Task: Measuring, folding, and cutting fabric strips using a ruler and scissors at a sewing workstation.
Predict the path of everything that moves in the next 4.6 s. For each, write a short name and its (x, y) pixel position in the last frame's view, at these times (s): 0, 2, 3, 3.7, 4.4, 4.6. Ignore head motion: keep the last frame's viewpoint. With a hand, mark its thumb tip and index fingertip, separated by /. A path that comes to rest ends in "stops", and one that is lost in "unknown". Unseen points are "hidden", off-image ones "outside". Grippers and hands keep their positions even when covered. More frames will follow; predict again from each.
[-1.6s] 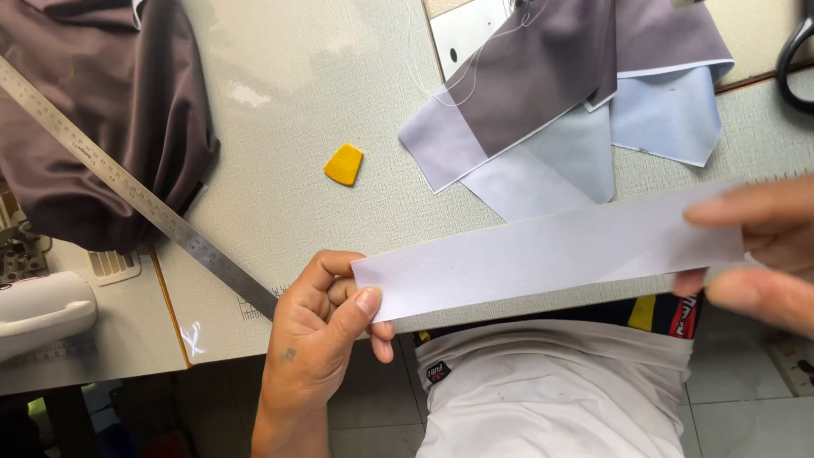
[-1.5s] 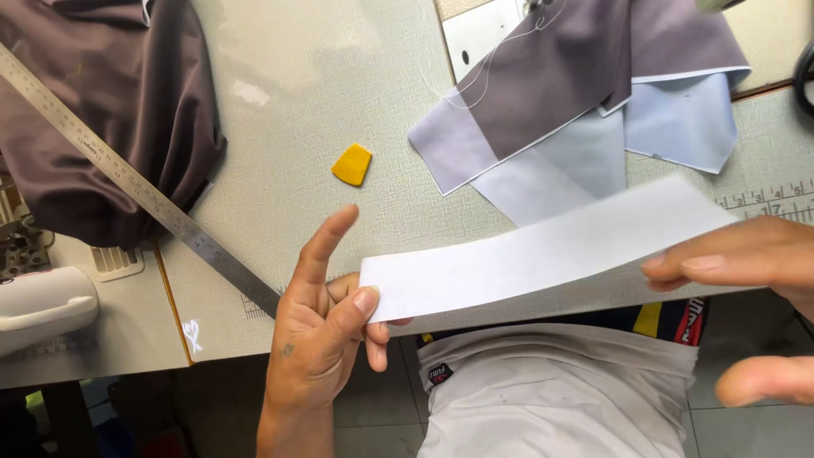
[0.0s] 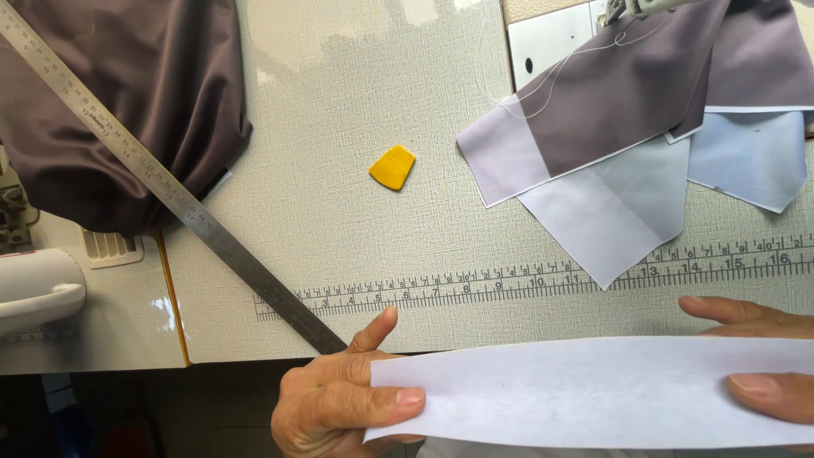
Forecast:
pale lavender fabric strip: (598, 392) (604, 379) (487, 352) (471, 341) (444, 347) (442, 349)
left hand: (410, 444)/(412, 408) (496, 434)/(482, 421) (382, 318)/(428, 298) (365, 281)/(402, 263) (307, 268)/(348, 253) (301, 269)/(347, 254)
right hand: (737, 380)/(700, 336) outside/(591, 343) (465, 365)/(449, 314) (472, 353)/(478, 369) (467, 375)/(487, 385) (465, 373)/(491, 398)

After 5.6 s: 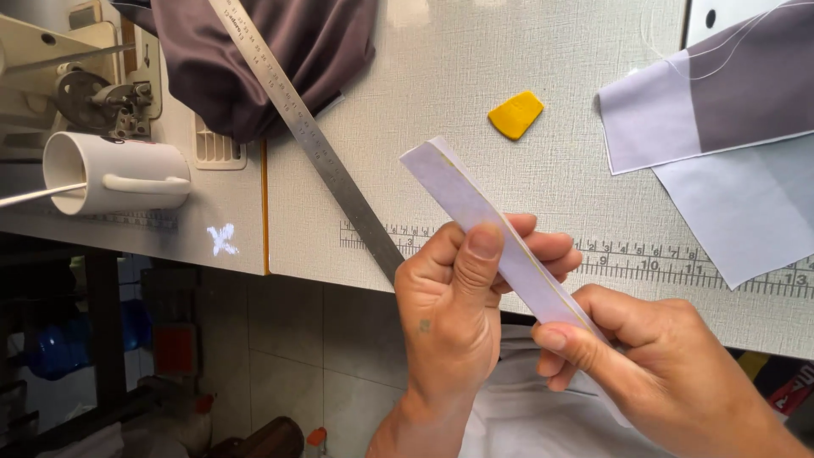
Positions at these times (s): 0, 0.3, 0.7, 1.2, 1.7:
pale lavender fabric strip: (524, 277) (521, 271) (514, 261) (501, 252) (476, 226)
left hand: (484, 232)/(530, 229) (483, 222)/(518, 223) (482, 219)/(514, 222) (463, 208)/(499, 208) (552, 250)/(574, 259)
right hand: (546, 340)/(549, 365) (542, 343)/(560, 351) (558, 332)/(569, 369) (558, 325)/(557, 353) (578, 331)/(567, 356)

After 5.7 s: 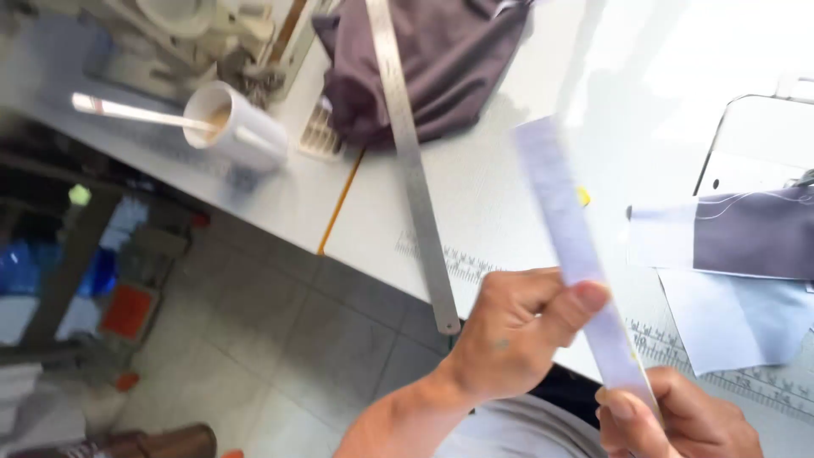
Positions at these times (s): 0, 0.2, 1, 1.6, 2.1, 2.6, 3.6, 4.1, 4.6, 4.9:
pale lavender fabric strip: (589, 290) (444, 191) (545, 286) (577, 301) (586, 313) (557, 270) (563, 282) (548, 281) (559, 285) (552, 276)
left hand: (594, 291)/(578, 335) (455, 188)/(454, 237) (477, 168)/(499, 195) (575, 256)/(594, 276) (609, 274)/(616, 303) (563, 219)/(578, 250) (594, 323)/(548, 229) (518, 242)/(507, 193) (497, 236)/(521, 201) (497, 237)/(514, 197)

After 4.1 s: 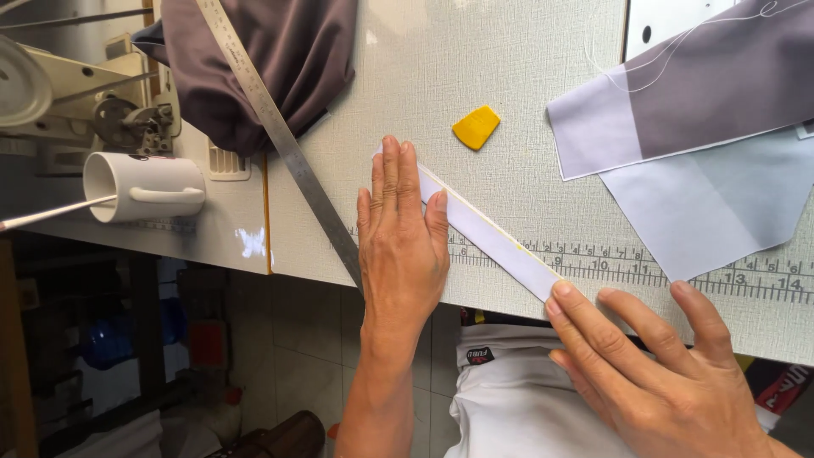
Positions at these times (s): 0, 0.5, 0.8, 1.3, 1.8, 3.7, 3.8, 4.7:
pale lavender fabric strip: (478, 233) (490, 235) (481, 225) (474, 222) (477, 220) (469, 203) (471, 213) (511, 312)
left hand: (439, 196)/(405, 146) (413, 199)/(420, 151) (414, 200)/(409, 151) (476, 224)/(412, 145) (492, 241)/(413, 142) (515, 265)/(413, 151) (521, 265)/(411, 168) (434, 276)/(464, 269)
right hand: (556, 346)/(554, 305) (557, 341)/(574, 300) (554, 299)/(560, 264) (543, 320)/(553, 282) (531, 328)/(536, 294) unknown

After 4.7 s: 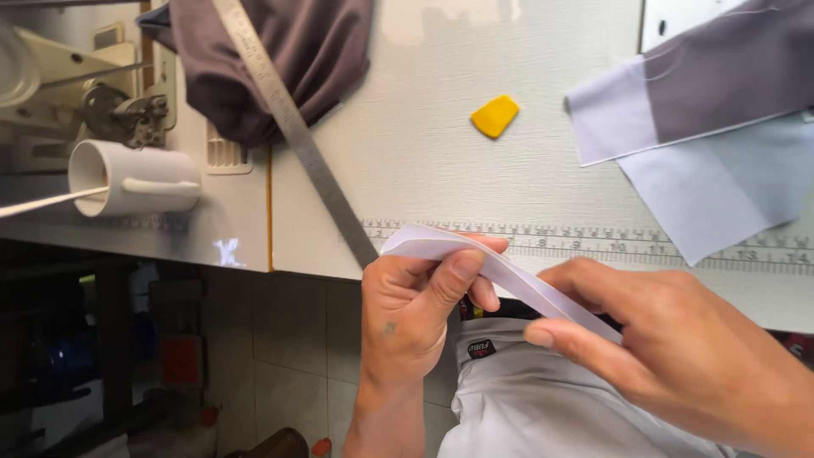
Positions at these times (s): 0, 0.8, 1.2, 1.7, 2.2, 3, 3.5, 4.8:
pale lavender fabric strip: (541, 295) (560, 309) (557, 309) (550, 299) (589, 320) (516, 257) (468, 261) (500, 259)
left hand: (471, 256)/(495, 251) (478, 258)/(496, 256) (466, 245)/(481, 251) (447, 221)/(483, 224) (515, 238)/(524, 249) (427, 139)/(447, 163) (488, 283)/(504, 228) (402, 176)/(437, 213)
right hand: (541, 337)/(545, 313) (552, 322)/(561, 363) (542, 321)/(565, 368) (546, 318)/(556, 349) (521, 295)/(541, 337) (582, 364)/(578, 417) (553, 350)/(553, 399) (604, 354)/(594, 401)

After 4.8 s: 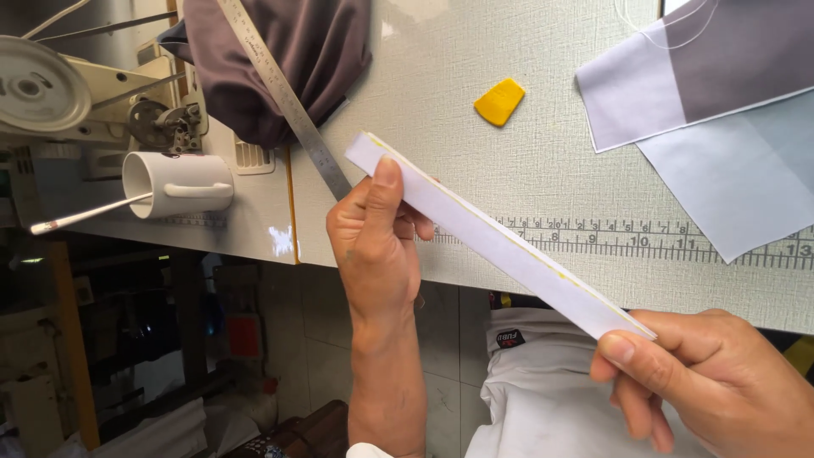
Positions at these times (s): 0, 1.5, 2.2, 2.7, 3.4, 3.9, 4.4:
pale lavender fabric strip: (496, 244) (441, 245) (431, 252) (424, 267) (469, 219) (526, 254) (537, 260)
left hand: (385, 166)/(426, 201) (313, 205)/(361, 208) (494, 251)/(519, 252) (522, 263)/(542, 264) (545, 277)/(558, 293) (432, 184)/(437, 237) (494, 212)/(532, 223)
right hand: (614, 343)/(604, 391) (598, 312)/(583, 321) (591, 314)/(574, 322) (564, 322)/(561, 312) (582, 307)/(574, 319) (627, 346)/(625, 380) (628, 337)/(622, 369)

